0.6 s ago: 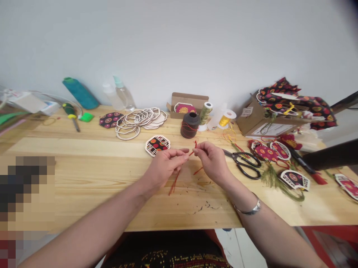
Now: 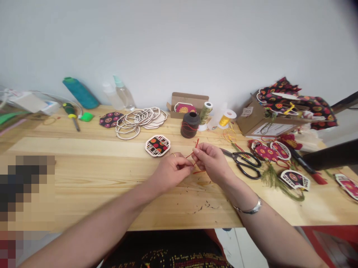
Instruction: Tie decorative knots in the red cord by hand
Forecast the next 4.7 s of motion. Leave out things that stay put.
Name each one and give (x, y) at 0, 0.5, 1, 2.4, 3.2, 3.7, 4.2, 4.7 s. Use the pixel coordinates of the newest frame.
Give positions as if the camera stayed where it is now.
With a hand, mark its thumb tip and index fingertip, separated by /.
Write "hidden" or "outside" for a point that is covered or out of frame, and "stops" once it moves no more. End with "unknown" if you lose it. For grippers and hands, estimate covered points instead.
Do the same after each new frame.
red cord: (192, 156) (191, 154) (191, 157) (184, 153) (185, 154) (186, 154) stops
left hand: (194, 167)/(196, 169) (189, 158)/(192, 149) (192, 157)/(193, 158) (185, 152)/(185, 155) (185, 153)/(184, 154) (186, 153)/(184, 154) (187, 152)/(185, 154) (190, 154)/(190, 156)
right hand: (192, 148)/(197, 153) (189, 152)/(193, 156) (188, 152)/(193, 157) (185, 167)/(185, 171) unknown

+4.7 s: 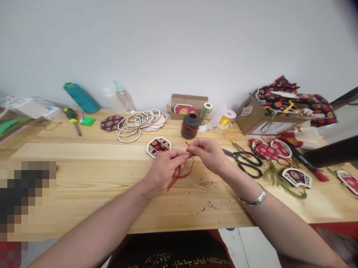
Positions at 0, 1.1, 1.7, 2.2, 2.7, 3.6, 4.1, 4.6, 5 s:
left hand: (191, 155)/(191, 157) (189, 154)/(188, 161) (188, 155)/(188, 159) (188, 155)/(189, 158) (194, 163)/(193, 166) (190, 156)/(192, 153) (192, 158)/(192, 159) (188, 153)/(187, 155) (187, 150)/(186, 153)
right hand: (188, 149)/(189, 153) (187, 151)/(190, 156) (187, 150)/(189, 156) (188, 152)/(192, 156) (193, 145)/(195, 152) (188, 152)/(194, 157) (188, 154)/(193, 159) (192, 151)/(194, 159) (185, 167)/(186, 169)

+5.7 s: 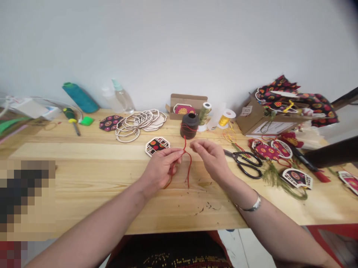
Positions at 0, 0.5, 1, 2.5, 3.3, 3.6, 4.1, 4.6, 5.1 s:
red cord: (185, 152) (186, 153) (189, 154) (190, 155) (190, 157) (188, 157) (184, 154) (184, 154) (191, 158)
left hand: (185, 151)/(185, 152) (187, 155)/(188, 157) (189, 154)/(189, 158) (184, 157)/(183, 147) (190, 158)/(192, 158) (189, 157)/(191, 158) (185, 152)/(185, 154) (185, 153)/(183, 157) (191, 158)/(192, 159)
right hand: (194, 145)/(192, 149) (185, 153)/(188, 153) (190, 150)/(192, 155) (188, 151)/(192, 156) (187, 155)/(192, 159) (188, 153)/(190, 158) (189, 156)/(190, 160) (174, 196)/(180, 194) (190, 148)/(191, 151)

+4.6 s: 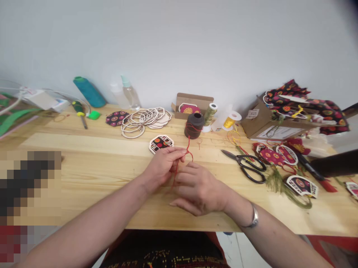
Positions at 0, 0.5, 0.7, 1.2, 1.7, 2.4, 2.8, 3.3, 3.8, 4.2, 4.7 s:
red cord: (188, 153) (194, 157) (193, 156) (193, 155) (199, 163) (193, 157) (194, 159) (190, 153) (192, 155) stops
left hand: (188, 151)/(186, 156) (194, 157)/(195, 158) (194, 156)/(194, 158) (194, 156)/(194, 156) (199, 165)/(200, 167) (194, 159)/(195, 160) (195, 159)/(194, 162) (191, 154)/(193, 157) (194, 156)/(192, 160) stops
right hand: (176, 194)/(182, 192) (194, 147)/(195, 151) (196, 146)/(198, 152) (198, 145)/(199, 151) (198, 147)/(199, 156) (190, 154)/(194, 158) (199, 143)/(200, 152) (190, 152)/(187, 154) (190, 152)/(193, 157) stops

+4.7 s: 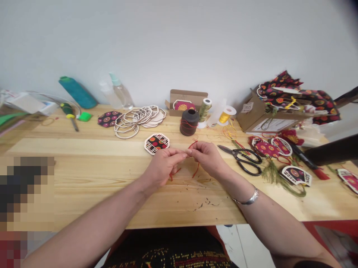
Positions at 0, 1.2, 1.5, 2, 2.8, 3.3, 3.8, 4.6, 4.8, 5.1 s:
red cord: (188, 153) (191, 151) (191, 153) (188, 153) (189, 154) (188, 155) (184, 151) (183, 146) (183, 148) (187, 151)
left hand: (189, 154)/(189, 157) (193, 159)/(191, 163) (192, 162)/(192, 164) (186, 153)/(182, 152) (189, 155)/(191, 155) (188, 154)/(190, 154) (184, 148)/(183, 150) (183, 146)/(182, 147) (184, 147)/(183, 149) (188, 151)/(188, 154)
right hand: (185, 150)/(189, 155) (192, 143)/(194, 149) (191, 143)/(195, 149) (188, 145)/(194, 152) (187, 151)/(192, 156) (188, 148)/(188, 155) (185, 155)/(185, 158) (192, 147)/(190, 154) (186, 146)/(185, 148) (188, 145)/(191, 152)

